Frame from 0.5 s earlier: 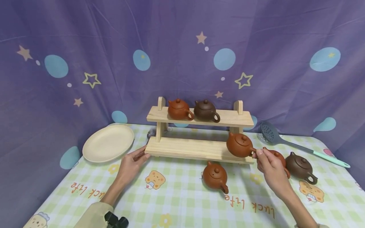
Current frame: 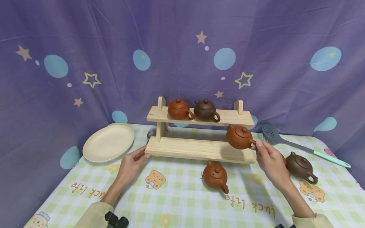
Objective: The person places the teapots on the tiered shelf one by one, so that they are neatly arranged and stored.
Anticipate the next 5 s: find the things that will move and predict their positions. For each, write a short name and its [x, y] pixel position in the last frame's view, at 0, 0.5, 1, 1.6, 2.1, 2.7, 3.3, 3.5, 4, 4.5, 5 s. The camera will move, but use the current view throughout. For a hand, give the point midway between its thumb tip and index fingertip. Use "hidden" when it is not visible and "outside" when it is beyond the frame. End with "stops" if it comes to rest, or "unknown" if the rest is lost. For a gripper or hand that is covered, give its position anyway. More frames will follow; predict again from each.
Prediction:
reddish-brown clay teapot: [240, 137] [239, 131] [239, 125] [237, 121] [235, 118] [233, 116] [231, 114] stops
right hand: [251, 147] [250, 140] [249, 134] [246, 129] [244, 125] [240, 121] [238, 118] [238, 117] [242, 116] [248, 120] [244, 136]

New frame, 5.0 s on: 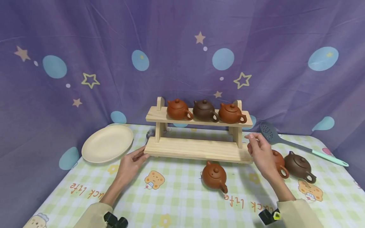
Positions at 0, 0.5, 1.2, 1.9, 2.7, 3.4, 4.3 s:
right hand: [243, 136] [238, 151] [230, 171] [224, 183] [216, 187] [217, 187] [219, 186]

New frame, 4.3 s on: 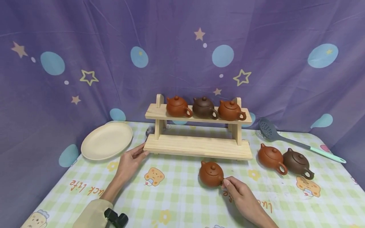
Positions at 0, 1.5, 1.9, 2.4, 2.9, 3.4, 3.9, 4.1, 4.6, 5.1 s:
reddish-brown clay teapot: [212, 174] [198, 161] [194, 156] [190, 150] [184, 147] [180, 146] [178, 144] [178, 143] stops
right hand: [218, 183] [206, 169] [202, 164] [197, 159] [191, 155] [186, 154] [183, 152] [182, 151] [181, 149] [179, 147]

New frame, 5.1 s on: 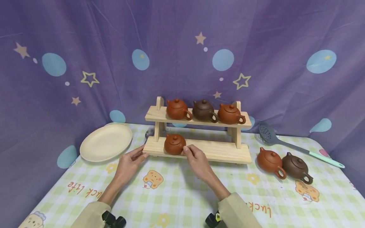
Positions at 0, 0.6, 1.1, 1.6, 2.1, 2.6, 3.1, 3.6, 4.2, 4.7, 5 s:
right hand: [179, 150] [185, 148] [198, 152] [218, 157] [246, 161] [269, 164] [283, 168] [284, 169] [279, 173] stops

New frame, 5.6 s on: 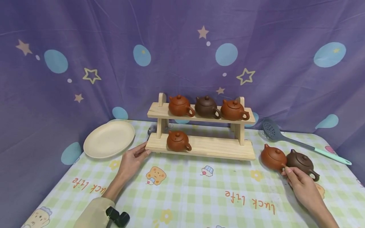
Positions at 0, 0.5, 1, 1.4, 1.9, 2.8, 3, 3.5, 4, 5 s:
reddish-brown clay teapot: [274, 158] [274, 159] [273, 158] [273, 156] [270, 154] [260, 151] [257, 150] [245, 149] [235, 148] [220, 147]
right hand: [281, 170] [281, 170] [282, 169] [282, 168] [280, 167] [270, 163] [267, 162] [254, 160] [245, 158] [228, 156]

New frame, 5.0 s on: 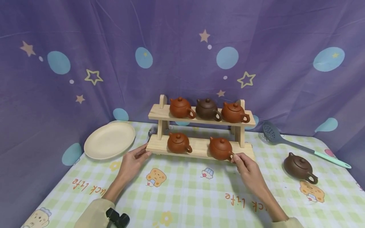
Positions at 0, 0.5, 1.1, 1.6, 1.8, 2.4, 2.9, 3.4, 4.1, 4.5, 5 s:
reddish-brown clay teapot: [221, 149] [215, 147] [210, 146] [207, 145] stops
right hand: [228, 158] [222, 157] [217, 155] [214, 154] [213, 154] [212, 153] [216, 153] [223, 155] [233, 158] [244, 160] [267, 164]

